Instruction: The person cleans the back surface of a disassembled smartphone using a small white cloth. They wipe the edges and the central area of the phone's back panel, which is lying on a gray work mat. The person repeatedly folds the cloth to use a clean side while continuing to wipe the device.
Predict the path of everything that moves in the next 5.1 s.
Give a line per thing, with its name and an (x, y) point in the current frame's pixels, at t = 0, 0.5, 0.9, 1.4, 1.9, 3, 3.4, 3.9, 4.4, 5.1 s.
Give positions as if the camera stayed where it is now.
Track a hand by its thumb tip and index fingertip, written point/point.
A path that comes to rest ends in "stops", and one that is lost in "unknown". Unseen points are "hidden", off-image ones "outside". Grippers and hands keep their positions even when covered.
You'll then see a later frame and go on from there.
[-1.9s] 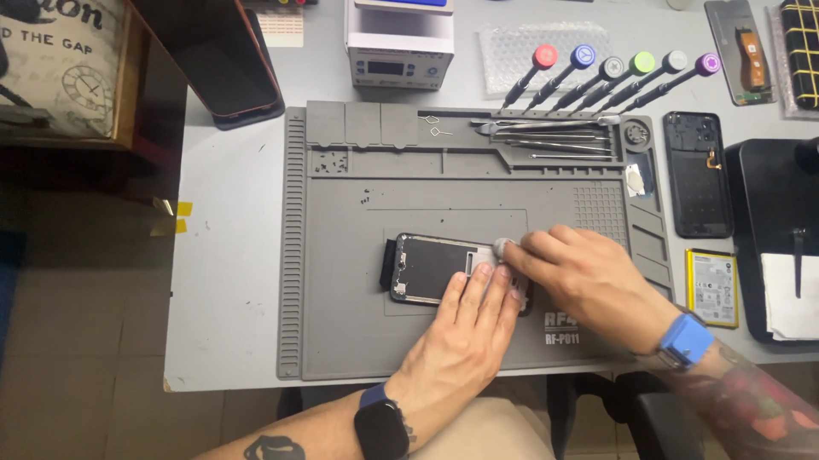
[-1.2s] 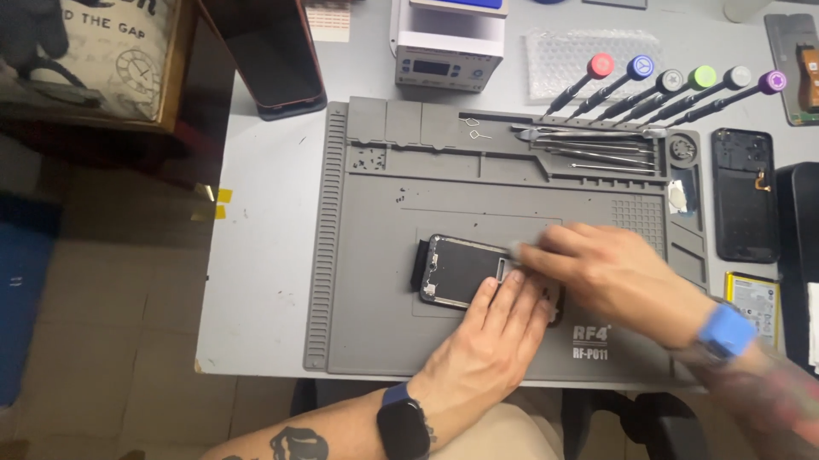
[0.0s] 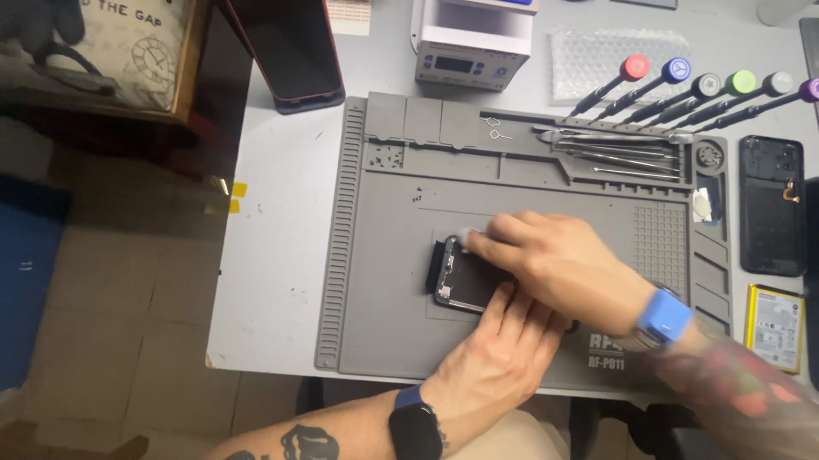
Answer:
black and silver phone frame: (499, 279) (497, 277) (497, 278) (498, 276) (498, 278) (465, 270) (465, 270) (463, 271) (468, 270) (478, 269)
left hand: (539, 351)/(564, 303) (539, 352)/(563, 303) (540, 351)/(565, 302) (540, 350)/(567, 303) (543, 350)/(565, 303) (493, 345)/(511, 298) (494, 345)/(514, 298) stops
right hand: (518, 270)/(478, 240) (511, 267)/(481, 238) (510, 268)/(479, 237) (506, 262)/(468, 234) (500, 249)/(469, 226) (483, 262)/(459, 241) (485, 254)/(460, 237) (485, 256)/(456, 234) (490, 258)/(463, 234) (492, 258)/(463, 240)

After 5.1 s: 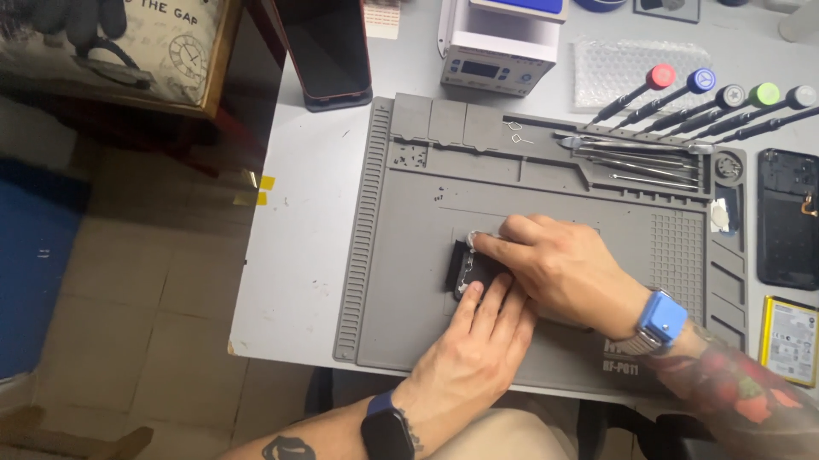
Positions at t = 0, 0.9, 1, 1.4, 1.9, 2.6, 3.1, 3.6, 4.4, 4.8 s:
black and silver phone frame: (494, 272) (486, 274) (488, 269) (487, 270) (493, 271) (523, 283) (524, 280) (525, 282) stops
right hand: (507, 262)/(480, 244) (510, 270)/(476, 244) (513, 269)/(482, 242) (505, 264)/(471, 234) (512, 274)/(479, 236) (484, 246)/(474, 231) (490, 234)/(497, 236) (498, 237)/(502, 235) (566, 262)/(568, 256) (504, 240)/(511, 239)

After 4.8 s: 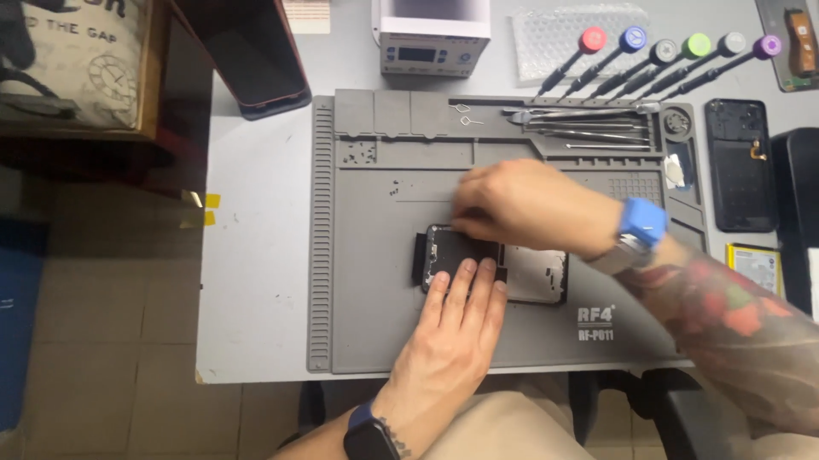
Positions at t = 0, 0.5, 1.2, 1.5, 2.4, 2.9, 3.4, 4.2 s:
small white cloth: hidden hidden hidden hidden (572, 254) (582, 324) (602, 276) hidden
left hand: (486, 329)/(499, 283) (484, 329)/(500, 284) (483, 329)/(499, 283) (481, 326)/(502, 282) (482, 327)/(503, 282) (504, 387)/(503, 279) (456, 288)/(470, 233) (437, 288)/(446, 245)
right hand: (467, 223)/(474, 221) (454, 221)/(464, 221) (446, 221)/(469, 219) (558, 239)/(571, 238) (567, 249)/(576, 269) (572, 314)/(579, 321) (603, 292)/(596, 281) (536, 309)/(513, 292)

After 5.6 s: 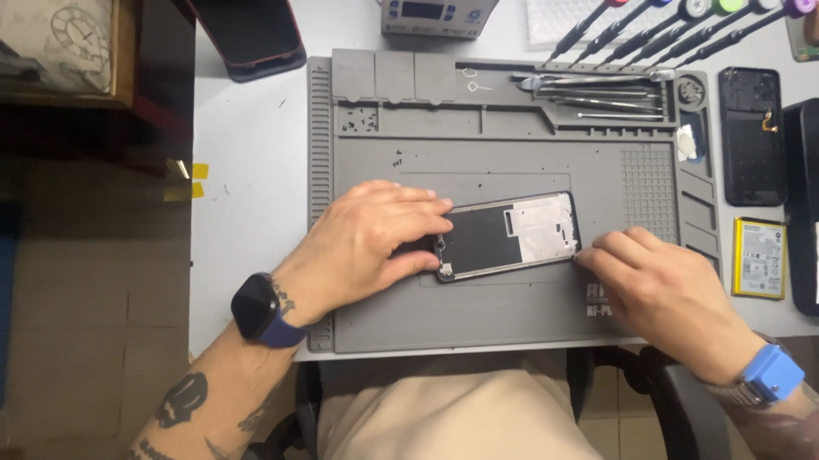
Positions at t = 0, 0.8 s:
left hand: (437, 261)/(446, 225) (434, 242)/(438, 230)
right hand: (617, 270)/(577, 255) (458, 295)/(447, 294)

